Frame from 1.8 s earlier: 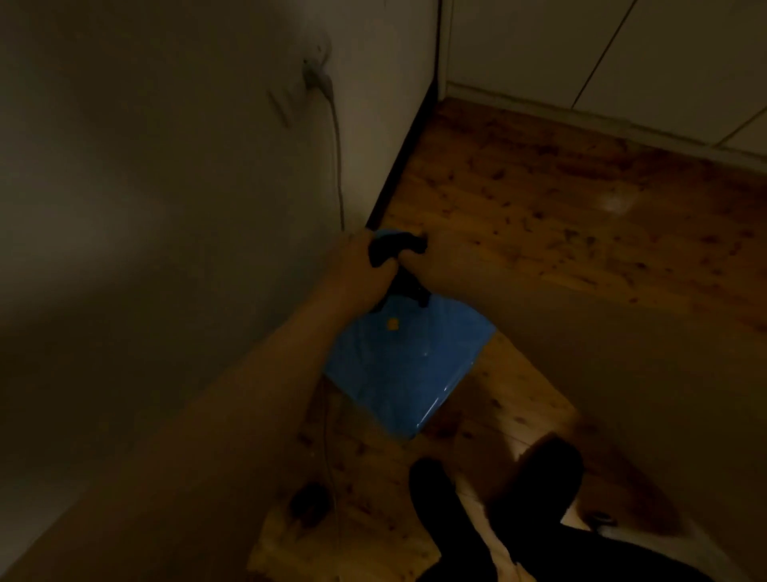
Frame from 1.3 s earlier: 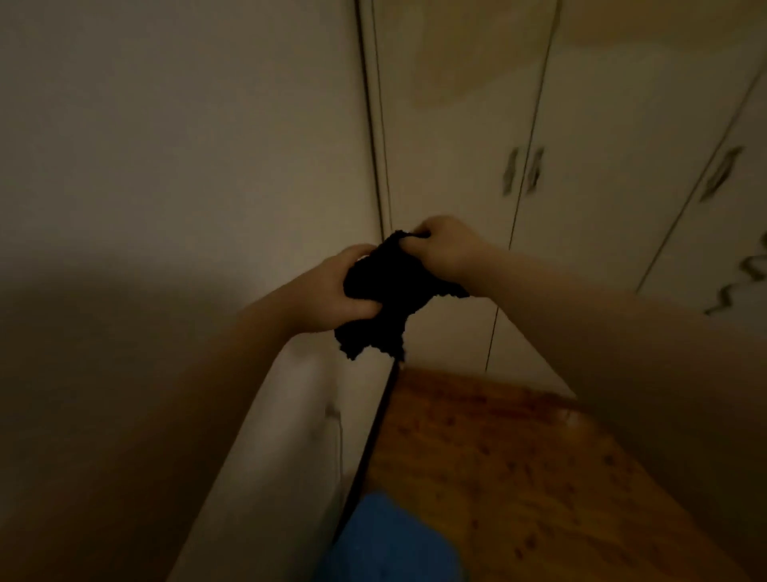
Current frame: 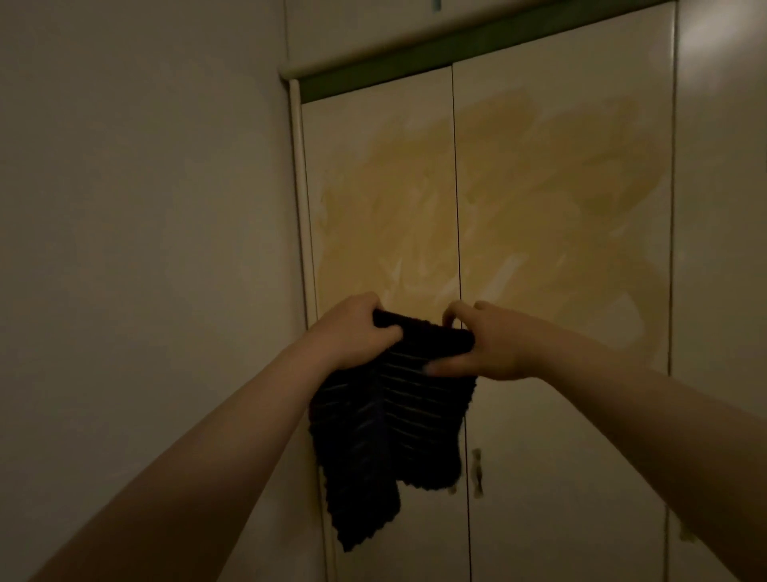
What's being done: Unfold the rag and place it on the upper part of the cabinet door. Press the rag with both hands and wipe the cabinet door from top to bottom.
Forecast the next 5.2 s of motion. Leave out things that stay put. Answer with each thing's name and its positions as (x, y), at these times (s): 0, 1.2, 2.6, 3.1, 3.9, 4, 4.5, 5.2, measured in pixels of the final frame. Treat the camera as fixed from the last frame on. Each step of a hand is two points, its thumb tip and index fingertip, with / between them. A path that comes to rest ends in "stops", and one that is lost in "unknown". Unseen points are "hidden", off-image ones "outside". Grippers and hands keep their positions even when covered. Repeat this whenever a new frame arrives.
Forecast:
dark striped rag: (389, 414) (401, 289) (354, 201) (351, 184) (357, 171) (358, 182) (368, 202) (398, 149)
left hand: (403, 327)/(387, 324) (337, 251)/(332, 256) (332, 171)/(318, 156) (341, 164)/(341, 141) (346, 156)/(332, 134) (346, 167)/(332, 144) (356, 187)/(346, 162) (385, 136)/(370, 113)
right hand: (425, 364)/(446, 330) (429, 231)/(439, 236) (359, 181)/(361, 165) (345, 162)/(349, 132) (350, 150)/(371, 125) (354, 160)/(371, 138) (367, 177)/(390, 156) (400, 122)/(418, 101)

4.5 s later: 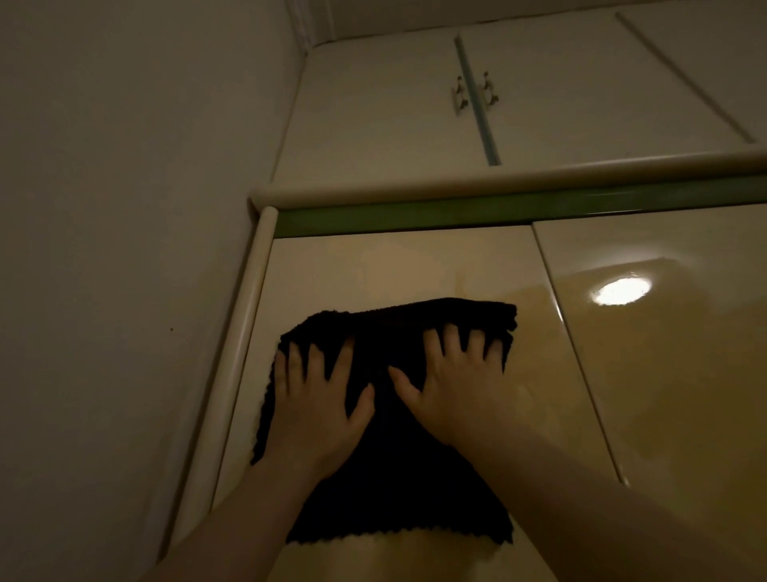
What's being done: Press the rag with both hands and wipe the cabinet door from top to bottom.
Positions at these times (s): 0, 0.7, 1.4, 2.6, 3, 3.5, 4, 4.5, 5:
dark striped rag: (386, 422) (443, 325) (462, 431) (628, 457) (635, 385) (628, 307) (701, 405) (715, 390) (721, 349)
left hand: (369, 383)/(345, 331) (430, 297)/(399, 261) (447, 387)/(410, 344) (606, 408)/(538, 376) (621, 339)/(560, 309) (619, 269)/(580, 245) (705, 355)/(684, 316) (722, 345)/(691, 302) (714, 305)/(664, 280)
right hand: (395, 365)/(434, 333) (459, 278)/(480, 258) (481, 368)/(499, 341) (654, 387)/(646, 369) (660, 326)/(651, 303) (666, 265)/(663, 248) (730, 340)/(696, 322) (735, 330)/(699, 308) (753, 301)/(741, 288)

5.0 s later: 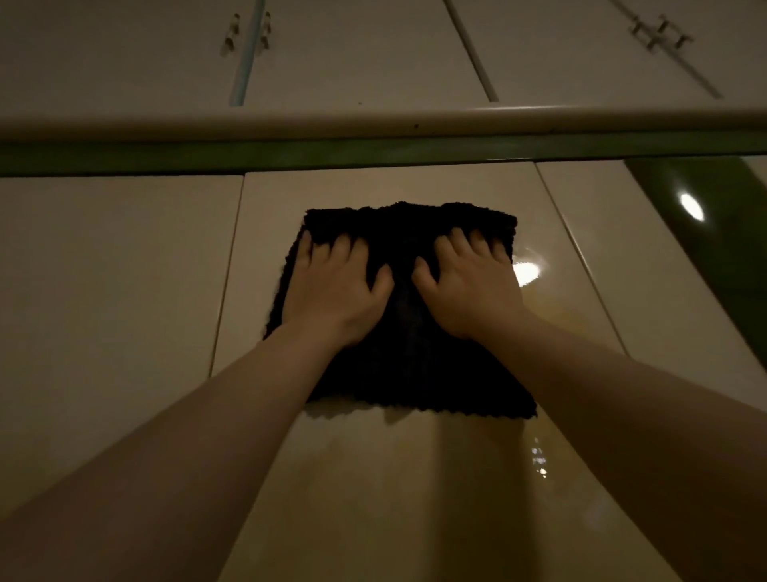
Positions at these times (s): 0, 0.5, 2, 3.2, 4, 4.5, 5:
dark striped rag: (404, 312) (454, 430) (544, 456) (400, 488) outside outside outside
left hand: (384, 264)/(363, 239) (441, 364)/(414, 331) (536, 387)/(507, 349) (375, 408)/(365, 359) outside outside outside
right hand: (419, 259)/(435, 248) (470, 350)/(475, 337) (555, 377)/(552, 346) (427, 403)/(454, 399) outside/(30, 422) outside outside

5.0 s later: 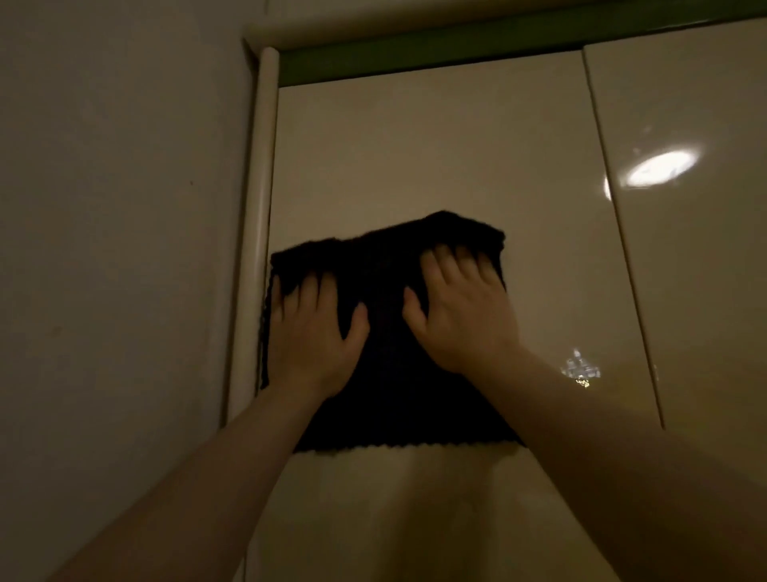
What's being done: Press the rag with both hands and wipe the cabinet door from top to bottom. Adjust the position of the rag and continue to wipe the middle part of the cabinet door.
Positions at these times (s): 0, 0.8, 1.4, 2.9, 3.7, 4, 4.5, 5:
dark striped rag: (386, 342) (433, 483) (510, 413) outside outside (515, 537) outside outside
left hand: (356, 304)/(326, 280) (402, 427)/(382, 402) (474, 376)/(439, 343) outside (410, 469)/(396, 443) (365, 401)/(350, 414) (424, 427)/(408, 427) (504, 396)/(442, 429)
right hand: (412, 290)/(432, 261) (466, 425)/(479, 395) (543, 366)/(562, 335) (511, 549)/(486, 545) (611, 434)/(581, 463) (617, 407)/(630, 438) (713, 480)/outside outside

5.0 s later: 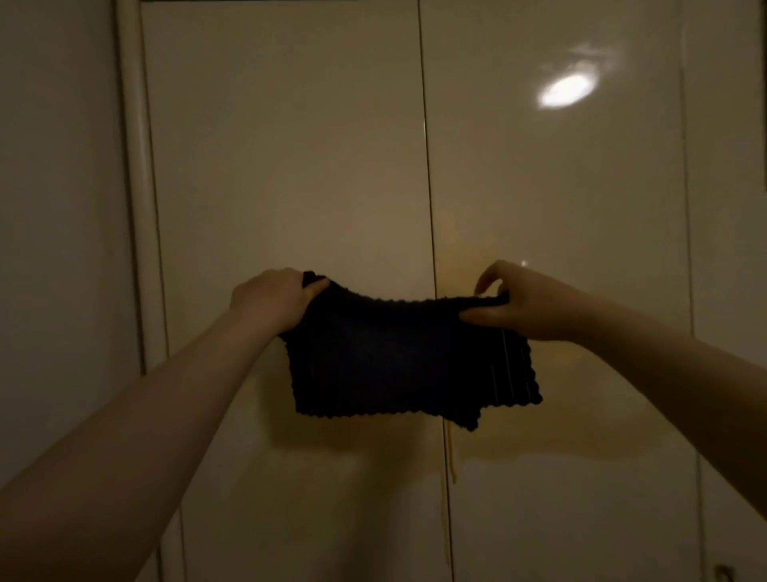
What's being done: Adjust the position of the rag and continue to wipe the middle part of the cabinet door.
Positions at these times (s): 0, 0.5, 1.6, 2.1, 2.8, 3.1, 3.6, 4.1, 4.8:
dark striped rag: (407, 356) (457, 332) (450, 293) (440, 284) (465, 265) (469, 245) (486, 301) (556, 257) (614, 362)
left hand: (331, 277)/(297, 301) (389, 281)/(374, 306) (412, 278)/(389, 260) (408, 258)/(402, 263) (456, 261)/(413, 223) (463, 249)/(416, 211) (482, 305)/(436, 271) (553, 256)/(514, 216) (602, 364)/(569, 324)
right hand: (457, 313)/(475, 296) (542, 272)/(546, 277) (475, 292)/(485, 278) (467, 283)/(474, 245) (471, 270)/(491, 235) (475, 247)/(508, 212) (492, 304)/(511, 263) (566, 259)/(583, 222) (622, 358)/(637, 320)

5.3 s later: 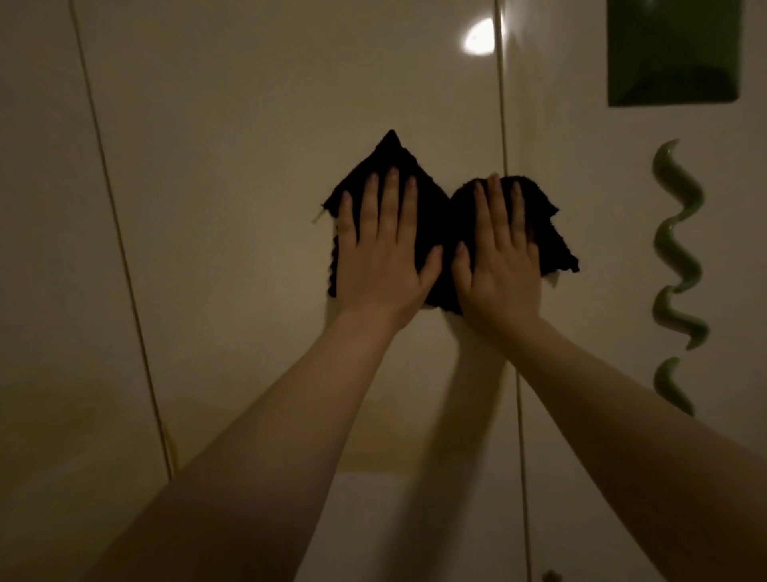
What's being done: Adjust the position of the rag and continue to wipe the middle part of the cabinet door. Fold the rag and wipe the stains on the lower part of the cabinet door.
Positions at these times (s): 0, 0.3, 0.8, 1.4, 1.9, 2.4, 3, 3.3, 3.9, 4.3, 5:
dark striped rag: (446, 240) (439, 354) (394, 465) (276, 326) (265, 475) (275, 552) (284, 560) outside outside outside outside
left hand: (435, 241)/(403, 182) (424, 360)/(396, 303) (379, 480)/(351, 421) (258, 338)/(210, 286) (250, 486)/(204, 438) (259, 565)/(222, 522) outside/(253, 544) outside/(235, 527) outside outside outside
right hand: (462, 239)/(481, 189) (448, 352)/(464, 302) (402, 466)/(401, 406) (289, 317)/(307, 256) (277, 469)/(283, 412) (289, 549)/(290, 488) outside/(281, 524) outside (225, 566)/outside outside outside

